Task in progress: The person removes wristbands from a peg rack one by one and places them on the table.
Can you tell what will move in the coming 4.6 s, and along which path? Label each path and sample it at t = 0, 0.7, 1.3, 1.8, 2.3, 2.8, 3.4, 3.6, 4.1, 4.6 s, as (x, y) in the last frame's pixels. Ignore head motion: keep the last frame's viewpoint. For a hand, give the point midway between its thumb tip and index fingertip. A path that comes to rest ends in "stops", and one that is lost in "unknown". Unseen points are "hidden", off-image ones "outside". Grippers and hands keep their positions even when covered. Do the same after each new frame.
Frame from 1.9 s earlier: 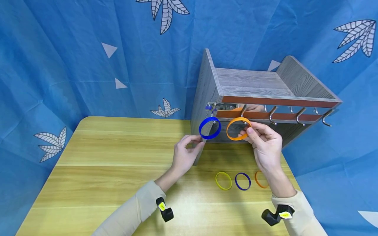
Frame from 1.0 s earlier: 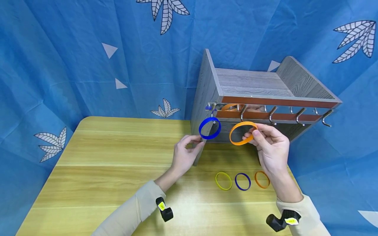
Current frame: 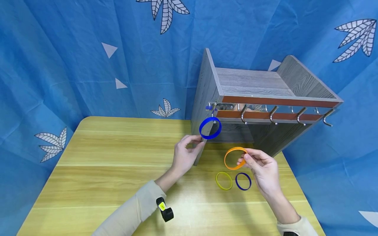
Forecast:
orange silicone wristband: (236, 158) (223, 172) (214, 178) (206, 181) (203, 182) stops
right hand: (244, 153) (229, 167) (220, 172) (212, 174) (210, 175) (210, 176) (213, 176) (218, 174) (239, 165) (263, 155)

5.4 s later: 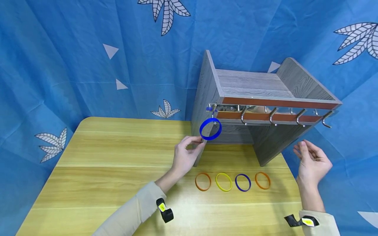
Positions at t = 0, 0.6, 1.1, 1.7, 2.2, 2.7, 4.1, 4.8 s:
blue silicone wristband: (210, 129) (210, 129) (210, 129) (210, 129) (210, 129) (211, 129) (194, 146) (185, 165)
left hand: (205, 142) (205, 142) (198, 133) (195, 122) (206, 126) (208, 127) (192, 141) (185, 159)

